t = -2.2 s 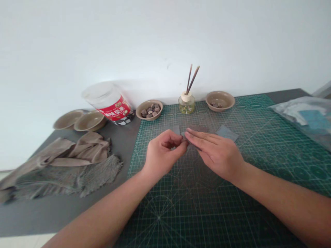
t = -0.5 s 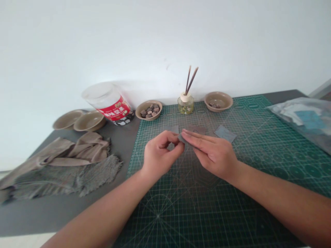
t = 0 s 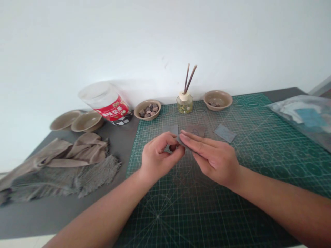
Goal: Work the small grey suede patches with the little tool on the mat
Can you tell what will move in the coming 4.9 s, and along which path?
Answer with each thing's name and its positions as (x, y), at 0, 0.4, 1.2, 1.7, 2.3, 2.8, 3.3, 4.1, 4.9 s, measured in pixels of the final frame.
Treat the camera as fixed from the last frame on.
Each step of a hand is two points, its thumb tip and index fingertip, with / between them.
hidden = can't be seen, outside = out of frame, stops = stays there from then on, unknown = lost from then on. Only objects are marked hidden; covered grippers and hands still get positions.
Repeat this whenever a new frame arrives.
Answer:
grey sandpaper-like patch: (181, 141) (189, 145) (191, 136) (182, 139) (183, 138) (189, 135) (181, 141) (187, 141) (182, 142)
left hand: (181, 146)/(174, 151) (182, 146)/(177, 150) (183, 141)/(180, 139) (182, 144)/(178, 146) (183, 144)/(176, 148) (183, 142)/(174, 144) (183, 145)/(177, 148) (181, 143)/(172, 149) (181, 147)/(172, 152)
right hand: (194, 150)/(179, 136) (192, 145)/(180, 134) (199, 142)/(185, 129) (194, 148)/(179, 134) (194, 148)/(180, 137) (197, 139)/(186, 127) (194, 147)/(179, 135) (192, 145)/(181, 134) (194, 150)/(178, 136)

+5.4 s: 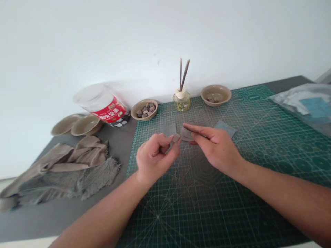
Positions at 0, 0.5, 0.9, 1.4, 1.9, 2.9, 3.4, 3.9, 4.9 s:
grey sandpaper-like patch: (187, 135) (182, 138) (183, 160) (184, 165) (184, 165) (183, 171) (187, 170) (187, 169) (184, 169)
small brown block: (176, 138) (176, 140) (171, 132) (183, 138) (185, 146) (186, 163) (191, 164) (190, 162) (192, 171)
left hand: (178, 143)/(167, 151) (176, 143)/(168, 150) (176, 137)/(169, 139) (186, 144)/(182, 137) (186, 154)/(186, 152) (185, 172)/(183, 167) stops
right hand: (193, 138)/(182, 127) (190, 143)/(175, 134) (182, 161)/(188, 163) (189, 151)/(185, 139) (194, 158)/(190, 154) (193, 177)/(196, 178) (196, 174)/(197, 175) (195, 172)/(198, 173) (195, 175)/(200, 177)

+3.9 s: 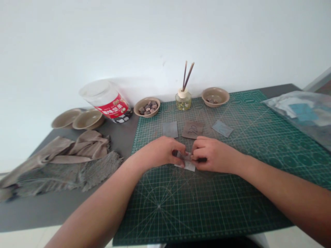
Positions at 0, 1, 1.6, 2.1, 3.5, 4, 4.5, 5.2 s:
small brown block: (190, 157) (192, 165) (195, 162) (188, 163) (192, 162) (191, 157) (187, 164) (192, 162)

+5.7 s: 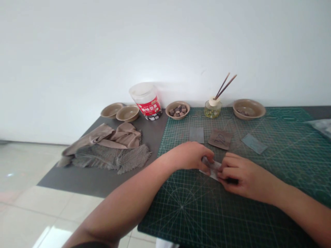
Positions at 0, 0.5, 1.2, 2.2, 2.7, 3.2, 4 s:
small brown block: (219, 173) (218, 169) (218, 173) (217, 164) (219, 166) (215, 167) (213, 163)
right hand: (221, 178)/(222, 181) (218, 175)/(220, 180) (221, 178)/(225, 182) (218, 171)/(223, 176) (219, 175)/(224, 179) (219, 177)/(223, 181) (219, 169)/(217, 167)

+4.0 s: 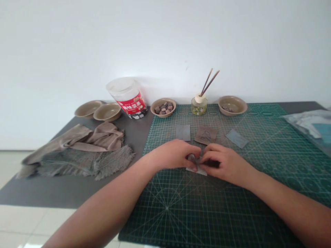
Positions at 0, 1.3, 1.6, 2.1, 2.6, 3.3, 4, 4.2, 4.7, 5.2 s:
grey sandpaper-like patch: (198, 169) (201, 165) (206, 159) (208, 161) (216, 147) (217, 146) (216, 145) (215, 145) (215, 149) (216, 149)
small brown block: (199, 161) (202, 137) (199, 136) (197, 136) (198, 136) (202, 146) stops
left hand: (196, 171)/(197, 164) (199, 142)/(199, 137) (200, 143)/(196, 138) (199, 141)/(199, 136) (200, 142)/(197, 140) (209, 156)/(201, 147) (208, 153)/(206, 146) (209, 151)/(207, 146) (209, 152)/(208, 148) (208, 154)/(208, 147)
right hand: (204, 166)/(203, 165) (202, 170)/(198, 163) (204, 165)/(200, 155) (204, 163)/(206, 163) (210, 149)/(213, 149) (211, 149)/(210, 147) (210, 149)/(206, 147) (211, 149)/(206, 148) (210, 154)/(206, 150) (210, 153)/(204, 150)

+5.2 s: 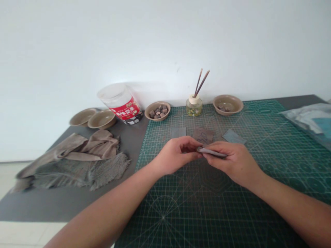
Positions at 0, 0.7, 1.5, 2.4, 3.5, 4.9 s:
grey sandpaper-like patch: (212, 152) (209, 155) (210, 157) (207, 152) (203, 156) (214, 141)
small brown block: (199, 149) hidden hidden hidden hidden (200, 142)
left hand: (203, 158)/(204, 151) (205, 161)/(203, 154) (204, 161)/(203, 153) (199, 155)/(199, 148) (202, 153)/(194, 153) (200, 148)/(197, 144)
right hand: (206, 157)/(200, 154) (208, 158)/(199, 154) (207, 159)/(199, 155) (206, 153)/(199, 147) (207, 158)/(197, 147) (209, 145)/(202, 139)

